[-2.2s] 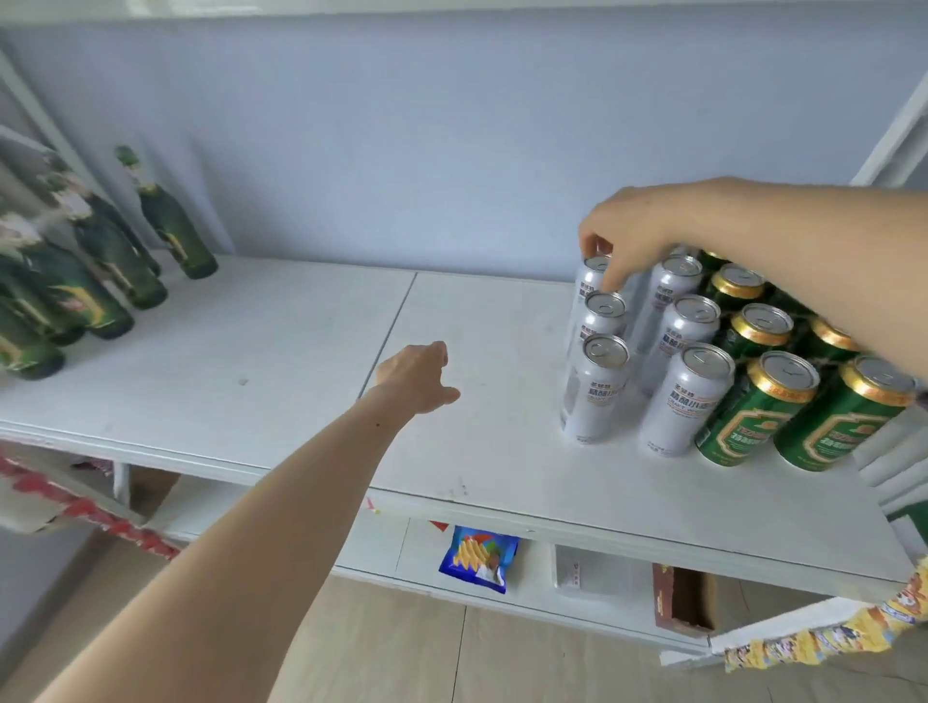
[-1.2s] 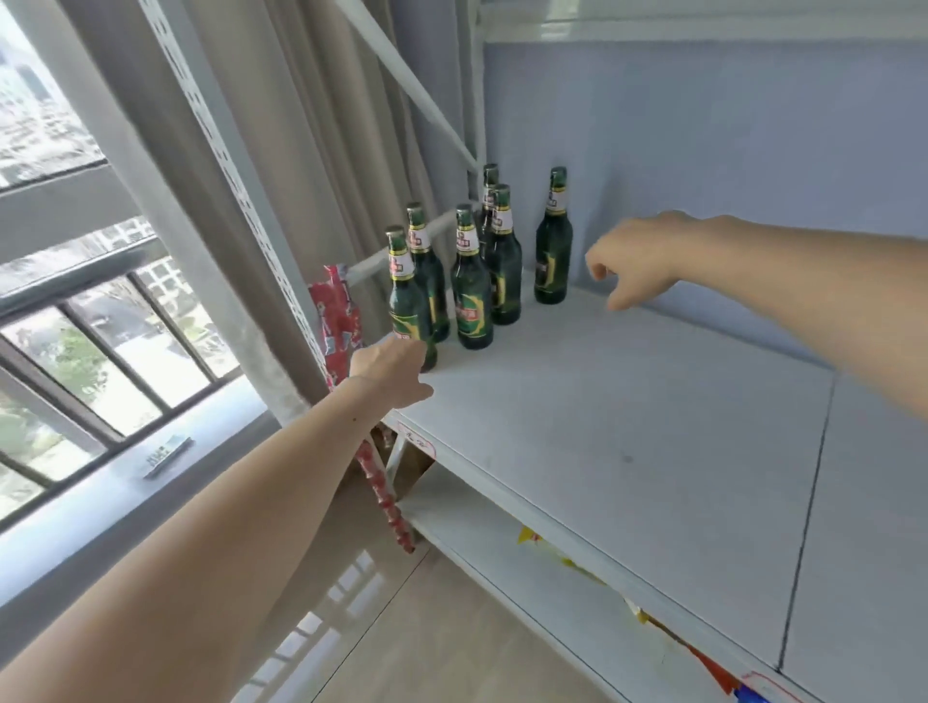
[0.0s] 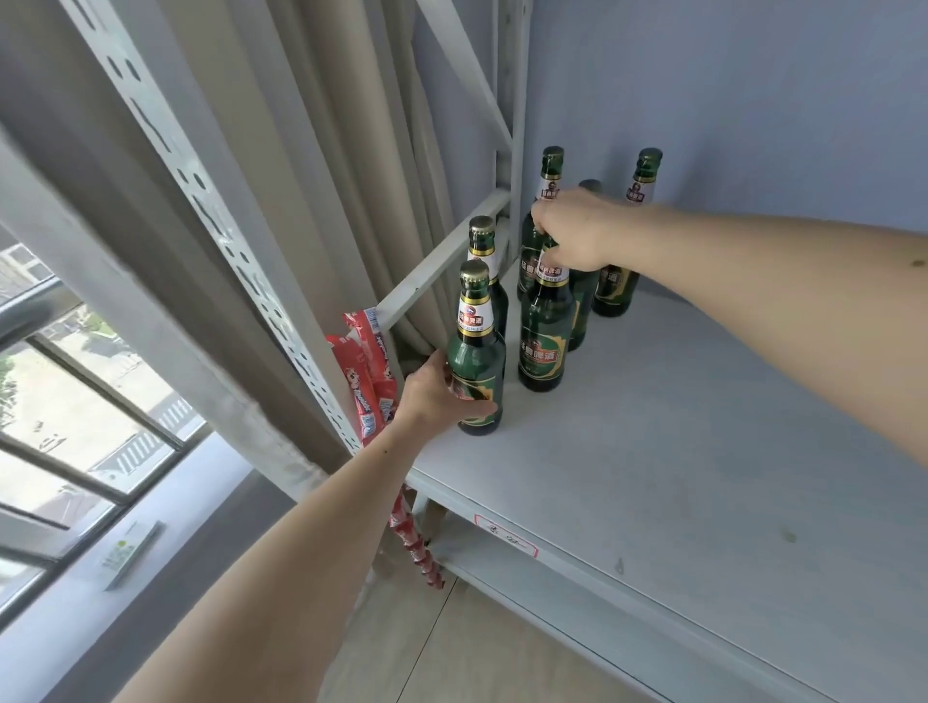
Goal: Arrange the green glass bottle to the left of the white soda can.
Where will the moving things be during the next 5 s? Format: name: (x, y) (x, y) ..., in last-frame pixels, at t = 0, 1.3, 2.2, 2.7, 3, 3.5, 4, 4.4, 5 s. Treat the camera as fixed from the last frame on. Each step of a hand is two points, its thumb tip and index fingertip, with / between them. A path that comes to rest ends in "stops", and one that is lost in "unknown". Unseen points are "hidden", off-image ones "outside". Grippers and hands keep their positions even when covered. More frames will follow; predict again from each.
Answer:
green glass beer bottle: (476, 362) (624, 392) outside outside outside outside outside outside outside
green glass beer bottle: (545, 322) (780, 392) outside outside outside outside outside outside outside
left hand: (493, 405)/(456, 361) (664, 448)/(637, 381) outside outside outside outside outside outside outside
right hand: (541, 259)/(550, 234) (896, 336)/(872, 317) outside outside outside outside outside outside outside

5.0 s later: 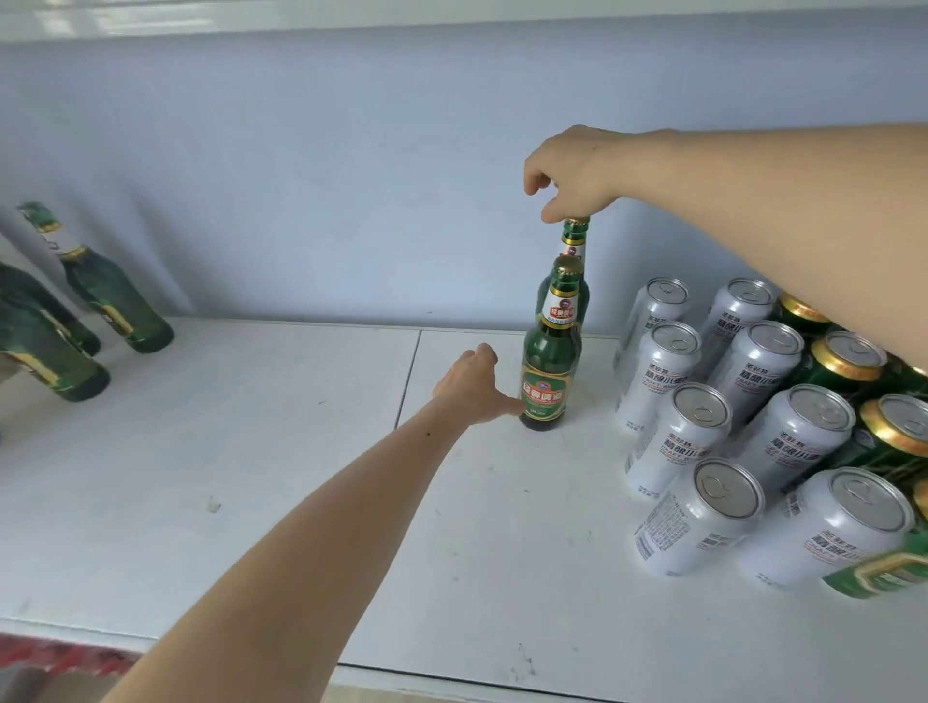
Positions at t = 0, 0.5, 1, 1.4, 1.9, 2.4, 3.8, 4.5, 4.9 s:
green glass beer bottle: outside outside outside outside outside outside (144, 439) (420, 457) (480, 471)
green glass beer bottle: (42, 336) (42, 336) (42, 336) (42, 336) (42, 336) (37, 339) (301, 418) (526, 439) (544, 419)
left hand: (523, 404)/(492, 362) (262, 442)/(252, 414) outside outside outside outside (143, 478)/(163, 421) (435, 502)/(442, 436) (506, 508)/(492, 444)
right hand: (546, 213)/(530, 188) (291, 261)/(283, 234) outside outside outside outside (245, 346)/(259, 321) (543, 375)/(539, 353) (557, 349)/(545, 332)

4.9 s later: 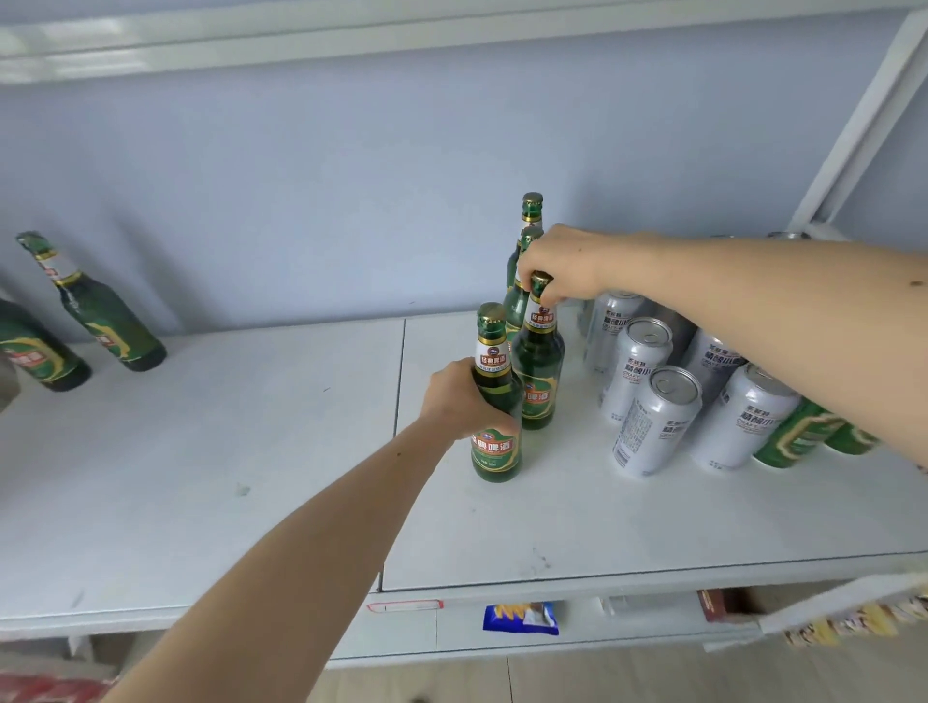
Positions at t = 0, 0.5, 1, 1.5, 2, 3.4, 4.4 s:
green glass beer bottle: (496, 403) (554, 402) (565, 411) (556, 420) stops
green glass beer bottle: (538, 359) (530, 333) (535, 340) (534, 363) stops
green glass beer bottle: (32, 348) (32, 348) (32, 348) (32, 348) (32, 348) (18, 340) (84, 339)
green glass beer bottle: (102, 312) (102, 312) (102, 312) (102, 312) (102, 312) (101, 319) (182, 329)
left hand: (520, 429)/(499, 386) (583, 421)/(545, 383) (596, 435)/(541, 387) (566, 441)/(513, 392) (327, 448)/(307, 418) outside (54, 347)/(40, 317)
right hand: (543, 298)/(531, 288) (543, 297)/(526, 282) (547, 296)/(529, 280) (544, 290)/(526, 266) (318, 289)/(317, 265) (10, 268)/(20, 240) (109, 277)/(114, 266)

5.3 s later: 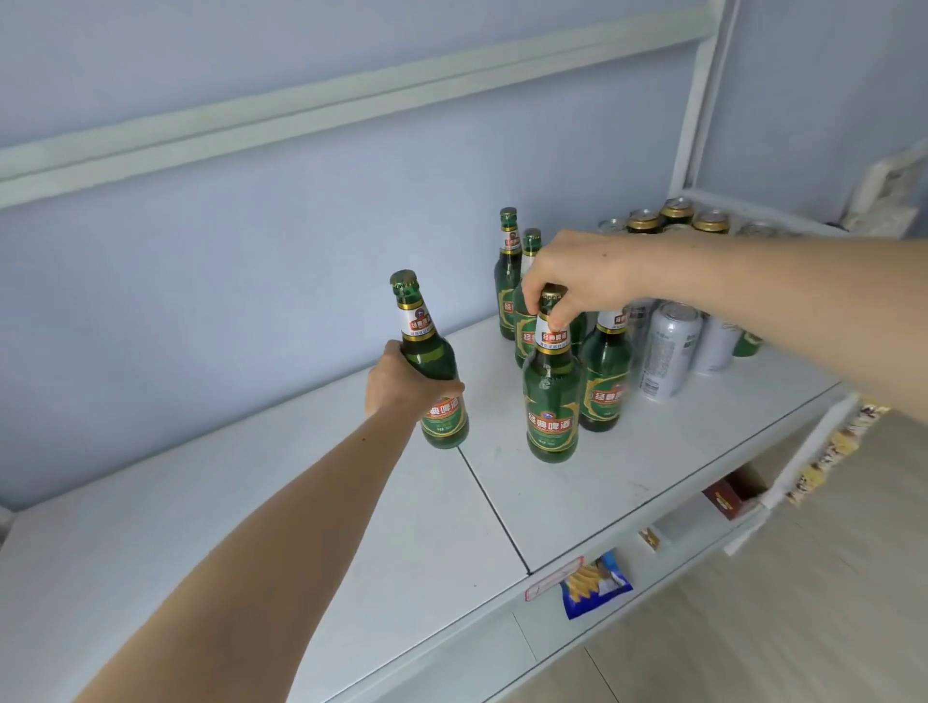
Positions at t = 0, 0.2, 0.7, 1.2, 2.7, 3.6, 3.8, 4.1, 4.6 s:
green glass beer bottle: (431, 370) (472, 365) (521, 383) (535, 377) (487, 316) (462, 310) stops
green glass beer bottle: (552, 388) (595, 396) (643, 409) (656, 402) stops
left hand: (461, 384)/(421, 357) (505, 381)/(461, 351) (553, 394)/(498, 370) (562, 389)/(504, 362) (503, 333)/(461, 318) (476, 329)/(437, 321) (481, 330)/(439, 324) (477, 330)/(439, 322) (474, 328)/(437, 316)
right hand: (546, 323)/(530, 310) (595, 333)/(577, 322) (659, 348)/(632, 341) (688, 338)/(655, 336) (561, 215)/(558, 214) (512, 225)/(510, 223) (514, 231)/(511, 230) (512, 232)/(506, 230) (510, 232)/(499, 227)

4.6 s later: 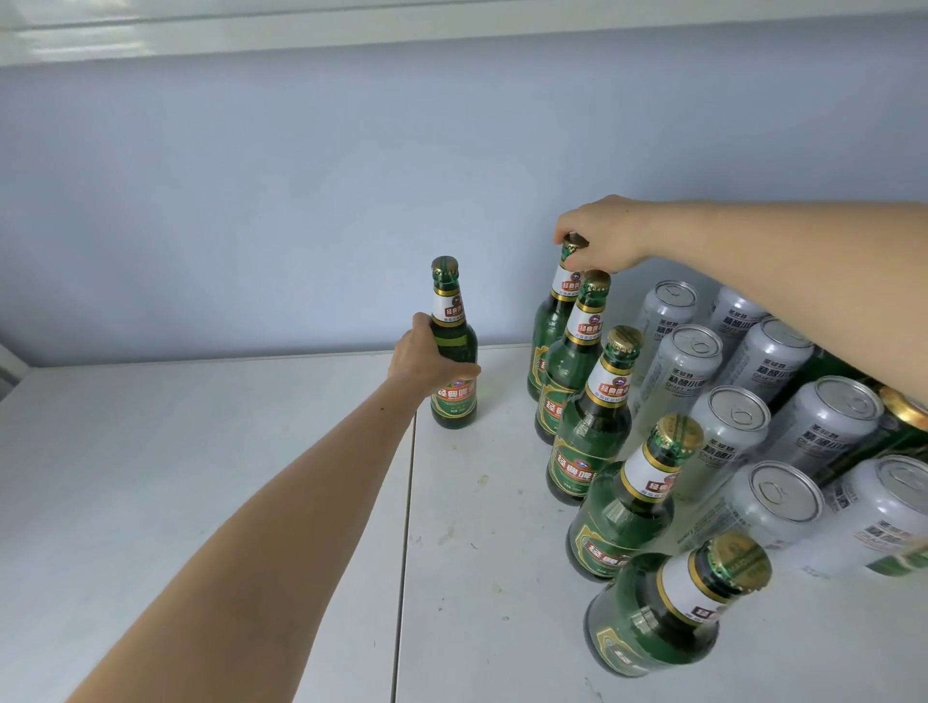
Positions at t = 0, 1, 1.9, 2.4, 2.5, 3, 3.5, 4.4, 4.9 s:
green glass beer bottle: (590, 425) (593, 433) (617, 455) (617, 455) (617, 455) (617, 455) (613, 444) (601, 441) (601, 441)
left hand: (475, 368)/(440, 333) (569, 487)/(561, 424) (569, 549)/(561, 506) (598, 575)/(587, 509) (598, 576)/(587, 510) (560, 506)/(536, 462) (588, 495)/(562, 443) (559, 424)/(544, 372) (560, 413)/(545, 381)
right hand: (565, 260)/(558, 244) (594, 362)/(626, 369) (616, 378)/(685, 375) (652, 467)/(685, 467) (650, 466)/(686, 466) (624, 379)/(660, 345) (616, 376)/(632, 361) (587, 310)/(604, 288) (594, 300)/(600, 294)

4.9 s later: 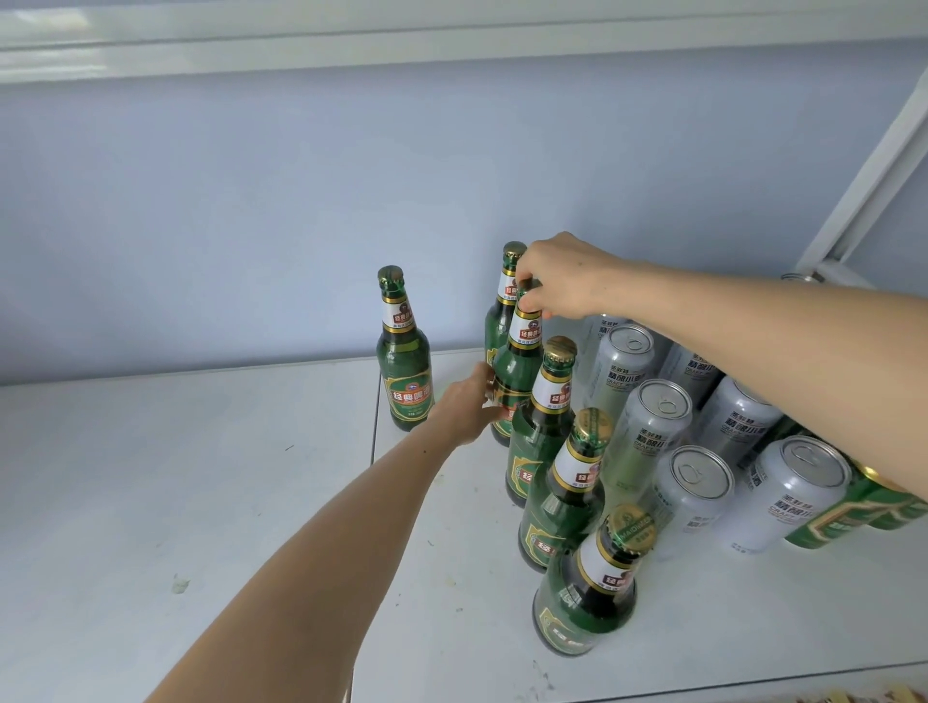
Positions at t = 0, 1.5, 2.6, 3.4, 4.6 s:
green glass beer bottle: (502, 315) (504, 327) (506, 338) stops
green glass beer bottle: (405, 358) (405, 358) (405, 358) (430, 322) (491, 305)
left hand: (506, 410)/(492, 380) (489, 346)/(492, 307) (428, 419)/(411, 427) (431, 354)/(421, 336) (477, 308)/(487, 301)
right hand: (524, 301)/(530, 295) (509, 260)/(521, 264) (387, 276)/(391, 242) (419, 248)/(422, 246) (496, 235)/(500, 236)

